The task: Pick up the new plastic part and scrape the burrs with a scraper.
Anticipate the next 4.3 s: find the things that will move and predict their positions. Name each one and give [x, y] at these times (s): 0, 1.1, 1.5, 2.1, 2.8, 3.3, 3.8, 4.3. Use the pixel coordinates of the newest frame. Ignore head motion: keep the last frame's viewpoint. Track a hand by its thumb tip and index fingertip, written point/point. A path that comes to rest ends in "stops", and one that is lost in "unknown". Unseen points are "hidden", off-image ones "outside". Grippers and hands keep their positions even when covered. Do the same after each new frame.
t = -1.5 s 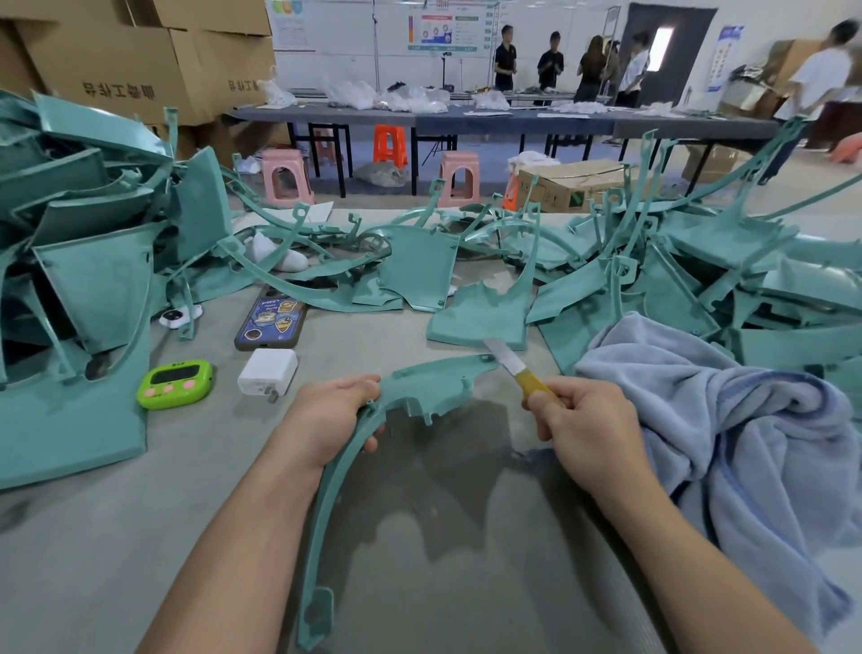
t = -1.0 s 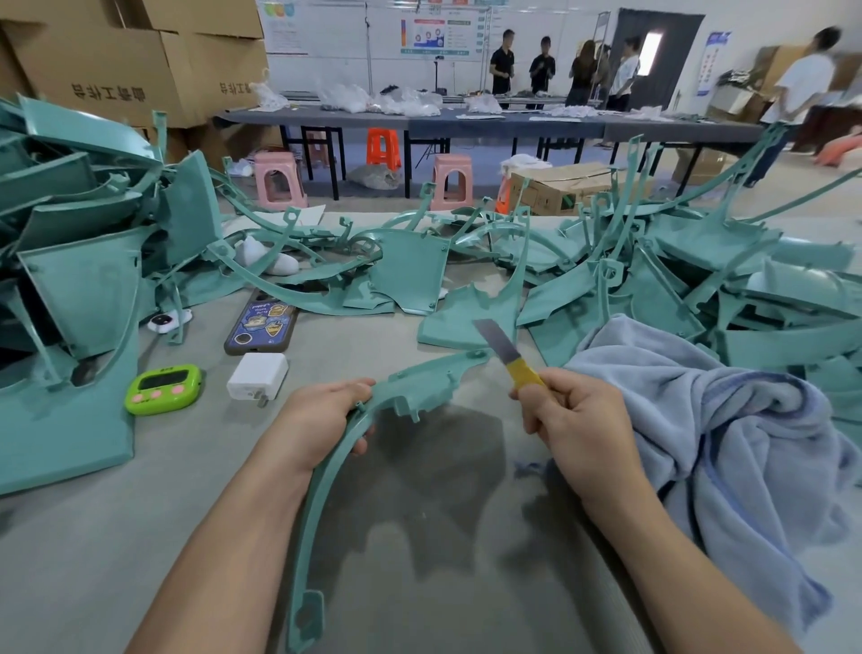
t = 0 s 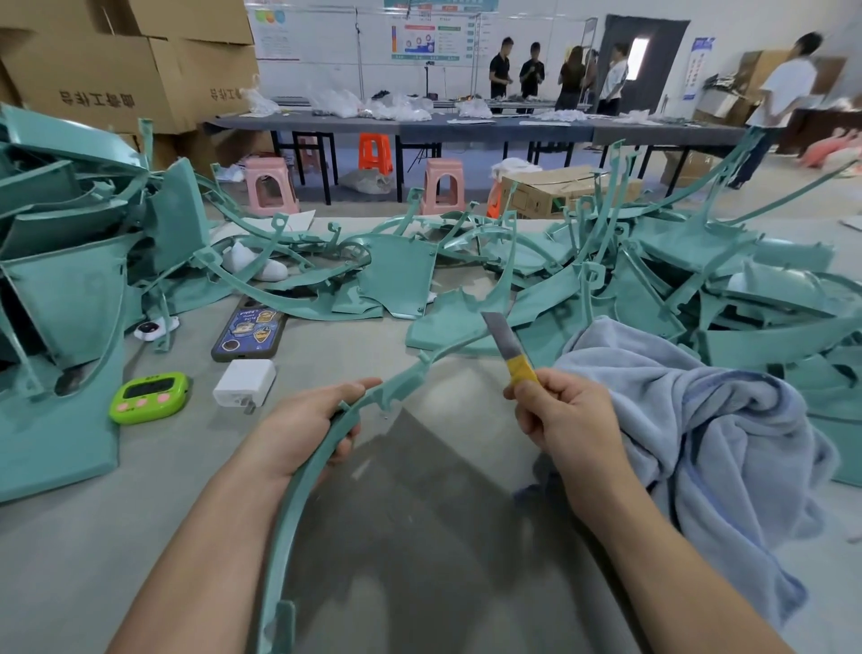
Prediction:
teal plastic part with long curved arm: [384, 392] [376, 307] [423, 298] [420, 363] [445, 351] [442, 361] [478, 397] [469, 362]
yellow-handled scraper knife: [517, 363] [522, 375] [542, 358] [494, 375] [540, 364] [535, 357] [540, 344] [551, 346]
left hand: [358, 390]/[383, 388] [344, 335]/[356, 335] [366, 325]/[391, 297] [401, 380]/[403, 373] [408, 372]/[408, 376] [406, 378]/[399, 388] [435, 375]/[400, 315] [483, 409]/[480, 382]
right hand: [520, 385]/[507, 401] [528, 396]/[516, 412] [543, 379]/[526, 394] [496, 397]/[487, 419] [537, 385]/[533, 409] [530, 383]/[524, 404] [526, 367]/[516, 368] [531, 367]/[513, 374]

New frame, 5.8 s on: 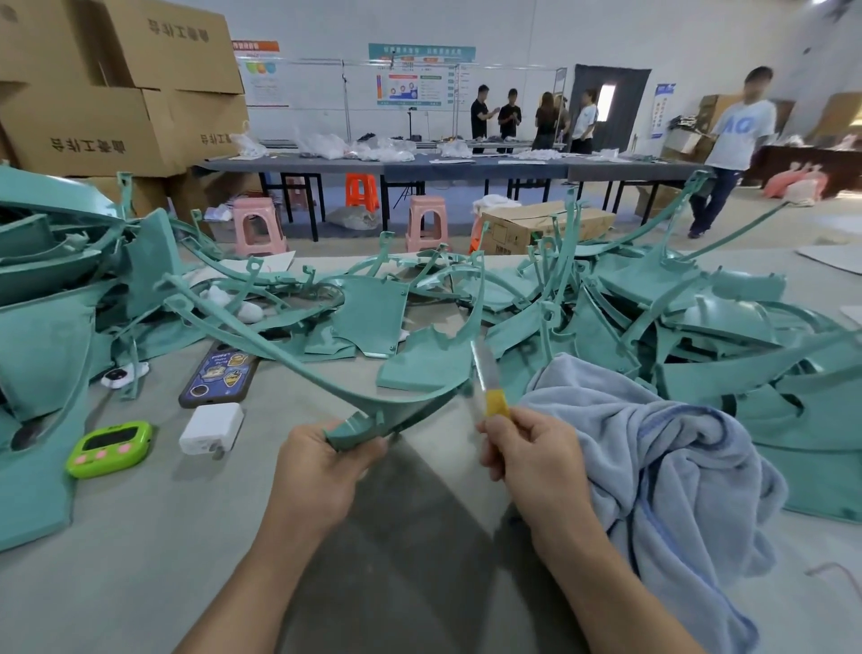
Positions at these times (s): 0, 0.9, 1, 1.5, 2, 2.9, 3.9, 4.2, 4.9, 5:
teal plastic part with long curved arm: [388, 413] [381, 404] [394, 411] [381, 401] [374, 405] [291, 404] [272, 378] [322, 393] [333, 410] [330, 411]
yellow-handled scraper knife: [493, 394] [497, 395] [485, 399] [473, 404] [441, 433] [474, 393] [484, 402] [448, 411] [454, 412] [488, 400]
left hand: [385, 442]/[362, 458] [379, 436]/[359, 454] [394, 441]/[362, 463] [343, 440]/[356, 411] [332, 437]/[315, 363] [311, 428]/[289, 401] [279, 413]/[259, 393] [313, 417]/[310, 397] [334, 435]/[340, 406] [332, 435]/[336, 409]
right hand: [490, 421]/[482, 447] [490, 419]/[487, 447] [475, 421]/[476, 455] [460, 431]/[447, 447] [434, 465]/[418, 476] [470, 415]/[452, 429] [479, 423]/[461, 439] [455, 427]/[451, 457] [466, 423]/[475, 464] [502, 414]/[501, 455]

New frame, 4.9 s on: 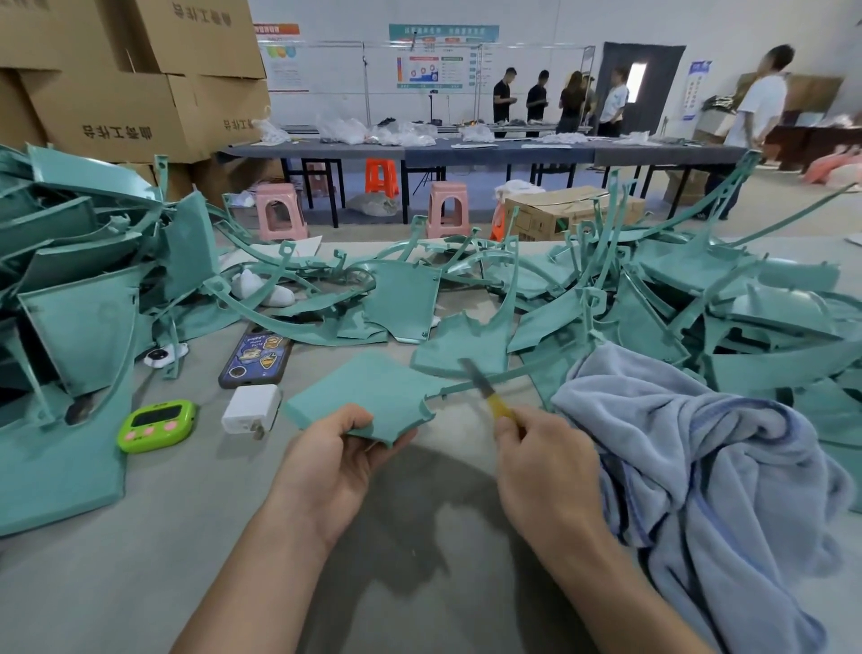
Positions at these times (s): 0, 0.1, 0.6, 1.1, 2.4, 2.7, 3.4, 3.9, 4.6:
teal plastic part with long curved arm: [370, 394] [367, 395] [355, 382] [354, 384] [375, 387] [381, 391] [375, 393] [435, 361] [370, 403]
yellow-handled scraper knife: [493, 399] [529, 387] [553, 385] [516, 387] [455, 415] [456, 422] [484, 403] [496, 379] [457, 405]
left hand: [371, 419]/[377, 390] [369, 419]/[373, 393] [364, 414]/[358, 375] [368, 415]/[365, 376] [377, 419]/[379, 380] [379, 423]/[384, 387] [374, 421]/[375, 383] [415, 436]/[428, 391] [332, 405]/[324, 397]
right hand: [505, 410]/[515, 452] [543, 402]/[543, 444] [559, 401]/[559, 442] [521, 403]/[527, 442] [465, 431]/[488, 461] [461, 437]/[475, 465] [484, 426]/[474, 445] [482, 396]/[467, 396] [455, 421]/[440, 423]

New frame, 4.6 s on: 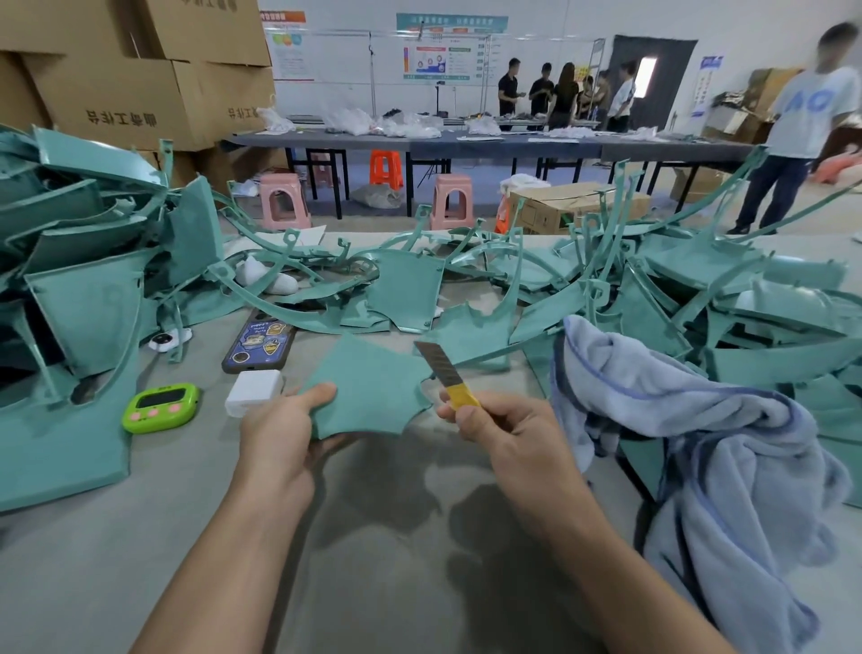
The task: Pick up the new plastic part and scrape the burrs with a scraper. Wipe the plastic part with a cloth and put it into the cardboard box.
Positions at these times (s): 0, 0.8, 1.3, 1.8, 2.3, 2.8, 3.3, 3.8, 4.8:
teal plastic part with long curved arm: [370, 387] [371, 382] [376, 382] [416, 375] [404, 394] [390, 390] [367, 377] [375, 382] [408, 377]
yellow-handled scraper knife: [457, 390] [448, 411] [443, 420] [441, 412] [479, 388] [455, 407] [458, 458] stops
light blue cloth: [711, 452] [711, 452] [711, 452] [711, 452] [711, 452] [711, 452] [711, 452] [711, 461] [569, 433]
left hand: [332, 389]/[325, 380] [330, 390]/[329, 375] [335, 387]/[327, 362] [366, 398]/[377, 393] [376, 394]/[384, 395] [373, 394]/[374, 398] [349, 380]/[352, 385] [373, 396]/[379, 374] [380, 443]/[395, 403]
right hand: [454, 405]/[439, 406] [464, 419]/[480, 450] [453, 431]/[465, 461] [444, 424]/[430, 432] [474, 407]/[455, 418] [462, 418]/[453, 440] [475, 414]/[482, 431] [583, 387]/[586, 396] [524, 290]/[540, 307]

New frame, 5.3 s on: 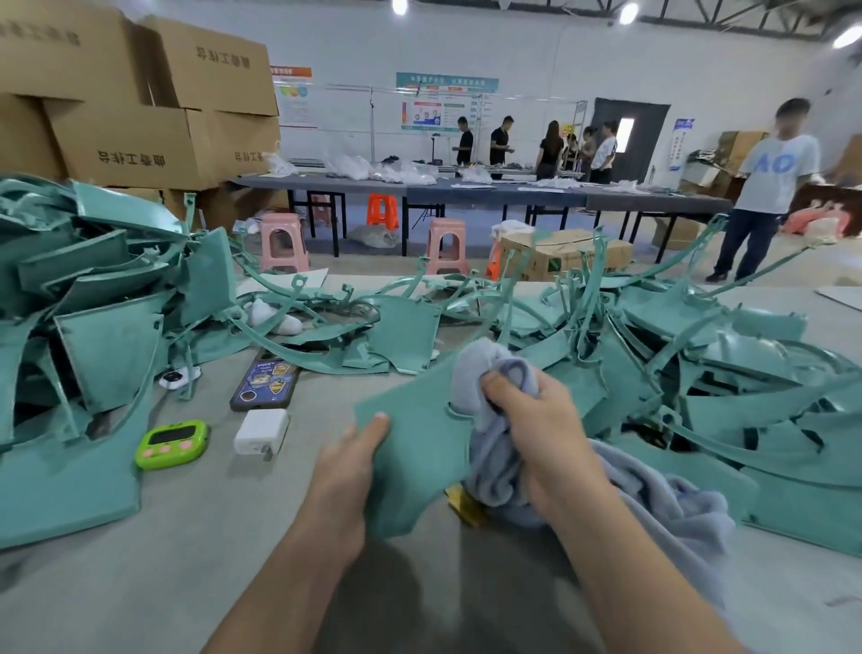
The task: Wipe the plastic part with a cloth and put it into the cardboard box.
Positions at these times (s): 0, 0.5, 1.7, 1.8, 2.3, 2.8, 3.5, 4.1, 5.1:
teal plastic part with long curved arm: [418, 445] [365, 411] [375, 413] [385, 413] [463, 406] [479, 417] [455, 423] [435, 421] [451, 446]
light blue cloth: [586, 472] [563, 504] [566, 484] [569, 494] [639, 478] [639, 478] [639, 478] [609, 507] [616, 511]
left hand: [384, 421]/[401, 433] [371, 448]/[393, 458] [334, 404]/[331, 416] [343, 403]/[337, 413] [499, 478]/[502, 418] [480, 455]/[463, 385] [425, 451]/[420, 408] [422, 439]/[430, 404] [417, 428]/[387, 400]
right hand: [482, 378]/[476, 387] [411, 488]/[387, 471] [565, 399]/[564, 372] [524, 413]/[524, 358] [479, 419]/[460, 411] [487, 434]/[456, 419] [505, 412]/[490, 414] [468, 425]/[463, 411] [470, 460]/[454, 441]

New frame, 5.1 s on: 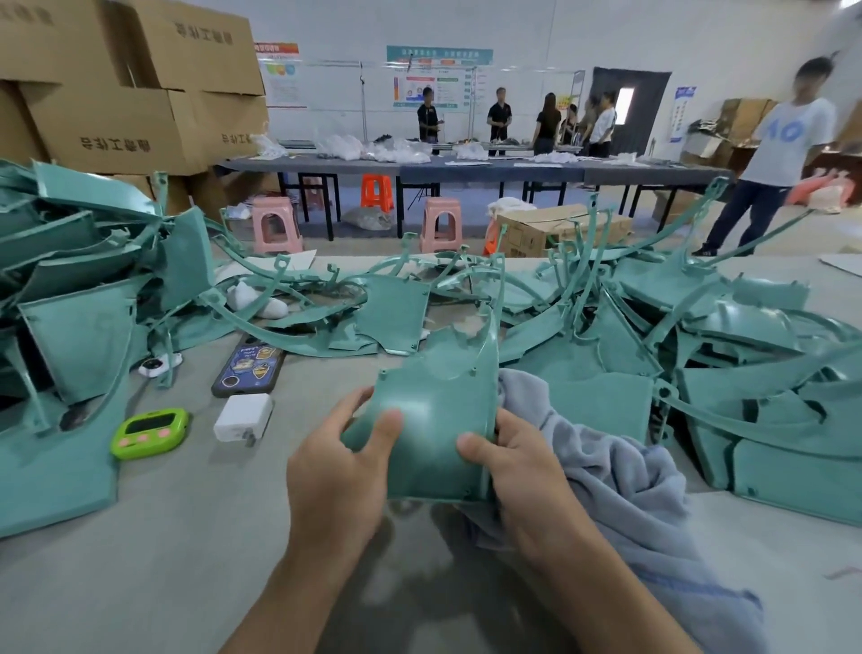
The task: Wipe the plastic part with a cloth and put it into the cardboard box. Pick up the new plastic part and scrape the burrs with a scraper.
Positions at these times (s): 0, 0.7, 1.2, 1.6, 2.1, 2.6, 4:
teal plastic part with long curved arm: [431, 429] [455, 450] outside hidden hidden hidden hidden
light blue cloth: [613, 492] [613, 492] [613, 492] [613, 492] hidden hidden [627, 445]
left hand: [399, 411]/[370, 382] [404, 414]/[385, 366] [655, 450]/[681, 407] unknown
right hand: [458, 442]/[441, 423] [485, 438]/[460, 432] [821, 557]/[773, 515] unknown

